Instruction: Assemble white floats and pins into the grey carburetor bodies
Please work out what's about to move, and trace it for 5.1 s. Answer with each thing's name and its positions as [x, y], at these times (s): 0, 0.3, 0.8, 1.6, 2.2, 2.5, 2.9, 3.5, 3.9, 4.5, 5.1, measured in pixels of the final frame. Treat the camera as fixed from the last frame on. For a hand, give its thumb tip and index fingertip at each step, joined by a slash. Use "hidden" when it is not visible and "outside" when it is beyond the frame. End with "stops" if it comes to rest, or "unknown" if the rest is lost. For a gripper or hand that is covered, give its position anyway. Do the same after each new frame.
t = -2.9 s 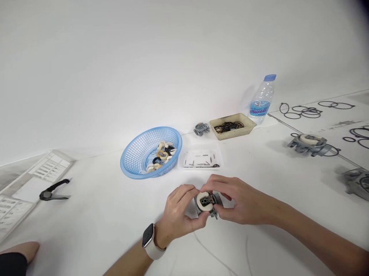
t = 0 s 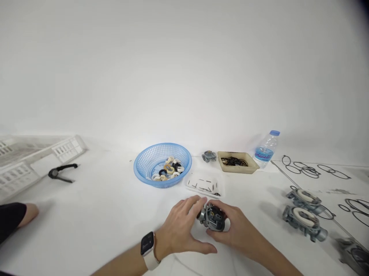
grey carburetor body: [213, 217] [204, 222] [211, 225] [213, 228] [208, 228] [208, 227] [216, 228] [212, 227] [212, 227] [213, 230] [213, 230]
white horseshoe-shaped float: hidden hidden hidden hidden [202, 195] [206, 222] [208, 224] [212, 224] stops
left hand: [216, 252]/[208, 201] [210, 239]/[205, 205] [210, 247]/[205, 219] [210, 251]/[203, 222] [212, 247]/[204, 216] [205, 227]/[208, 210] [209, 236]/[210, 233] [211, 238]/[212, 217] stops
right hand: [212, 231]/[206, 211] [216, 237]/[203, 216] [218, 244]/[201, 221] [173, 170]/[174, 166] [208, 204]/[207, 202] [217, 228]/[213, 230] [212, 242]/[207, 222] [224, 234]/[210, 218] [222, 237]/[208, 218] [204, 186]/[204, 184] [202, 189]/[203, 185]

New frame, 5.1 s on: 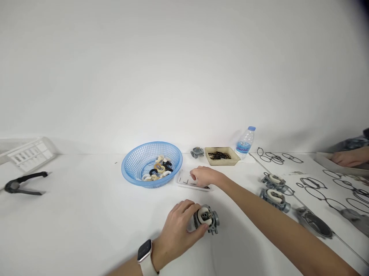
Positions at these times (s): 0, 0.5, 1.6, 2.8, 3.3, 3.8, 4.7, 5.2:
right hand: [193, 183]/[194, 179] [213, 205]/[212, 207] [209, 205]/[209, 208] [212, 213]/[207, 205] [213, 214]/[207, 206] [213, 216]/[210, 211] [216, 225]/[214, 216] [217, 219]/[211, 210]

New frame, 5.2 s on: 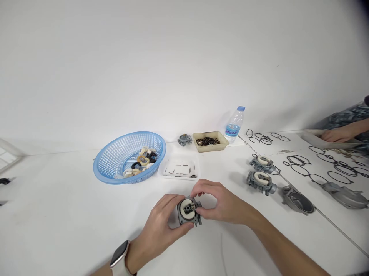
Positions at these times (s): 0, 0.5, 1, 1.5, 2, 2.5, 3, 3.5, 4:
small metal pin: [194, 205] [194, 208] [194, 207] [195, 209] [192, 208] [193, 209] [194, 210] [192, 209] [193, 212]
right hand: [199, 211]/[193, 203] [201, 218]/[192, 210] [199, 215]/[187, 205] [202, 221]/[185, 209] [197, 210]/[186, 207] [198, 216]/[184, 210] [197, 220]/[184, 210] [195, 219]/[184, 205] [197, 222]/[183, 211]

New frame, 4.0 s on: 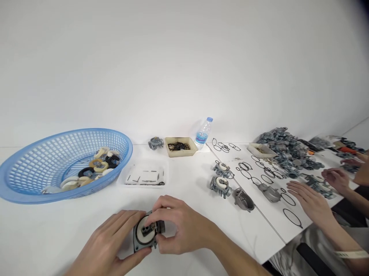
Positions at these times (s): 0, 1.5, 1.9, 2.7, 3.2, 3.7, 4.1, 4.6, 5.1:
grey carburetor body: [148, 232] [148, 229] [149, 229] [149, 231] [148, 229] [145, 227] [143, 224] [125, 198] [126, 198]
white horseshoe-shaped float: [145, 230] [146, 227] [147, 228] [147, 229] [147, 226] [145, 224] [142, 221] [123, 196] [124, 196]
grey carburetor body: [156, 143] [156, 143] [156, 143] [156, 143] [156, 143] [154, 141] [153, 145] [162, 194] [150, 228]
left hand: [148, 243]/[148, 217] [150, 248]/[149, 217] [149, 249]/[149, 218] [150, 250]/[148, 219] [148, 249]/[147, 216] [146, 250]/[142, 215] [145, 247]/[142, 213] [126, 208]/[125, 191] [129, 226]/[125, 205]
right hand: [159, 238]/[143, 228] [161, 223]/[145, 219] [162, 229]/[144, 225] [163, 227]/[144, 226] [162, 199]/[153, 194] [152, 138]/[153, 135] [152, 143]/[154, 142] [163, 189]/[167, 195] [155, 221]/[155, 231]

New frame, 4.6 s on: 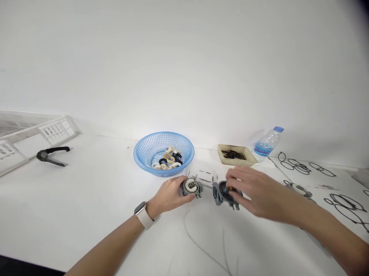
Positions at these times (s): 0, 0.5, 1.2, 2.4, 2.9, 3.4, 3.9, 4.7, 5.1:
grey carburetor body: [226, 194] [213, 220] [215, 219] stops
left hand: [194, 195]/[191, 183] [201, 208]/[196, 192] [216, 243]/[205, 218] [217, 221]/[215, 212] [210, 222]/[210, 207] [212, 229]/[213, 213] [213, 229]/[212, 213] [211, 221]/[210, 208] [209, 215]/[207, 204]
right hand: [230, 189]/[233, 195] [220, 215]/[220, 222] [161, 161]/[163, 158] [219, 209]/[224, 219] [226, 199]/[217, 191] [225, 179]/[219, 177] [208, 182]/[211, 180] [200, 181]/[200, 176] [200, 181]/[197, 178]

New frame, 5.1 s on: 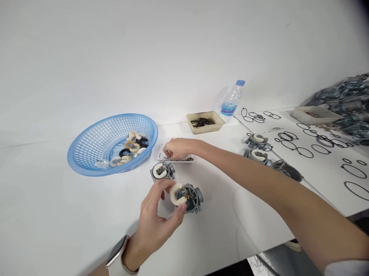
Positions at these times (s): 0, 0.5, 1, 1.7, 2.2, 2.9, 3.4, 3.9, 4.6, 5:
white horseshoe-shaped float: [178, 195] [184, 203] [185, 204] [184, 204] [187, 198] stops
small metal pin: hidden hidden hidden hidden [194, 184] [195, 185] [194, 185] [194, 187] [195, 191] [194, 192]
left hand: [181, 199]/[177, 187] [184, 210]/[182, 193] [185, 213]/[185, 194] [184, 211]/[184, 194] [186, 206]/[186, 192] [187, 202]/[186, 191] [186, 205]/[188, 190] [192, 202]/[187, 191] [194, 202]/[185, 193] [193, 201]/[184, 194]
right hand: [173, 160]/[170, 158] [172, 154]/[168, 152] [168, 160]/[170, 156] [167, 157]/[166, 154] [195, 184]/[193, 181] [197, 184]/[194, 182] [197, 186]/[193, 184] [194, 186]/[190, 184] [200, 199]/[186, 185] [197, 200]/[187, 186]

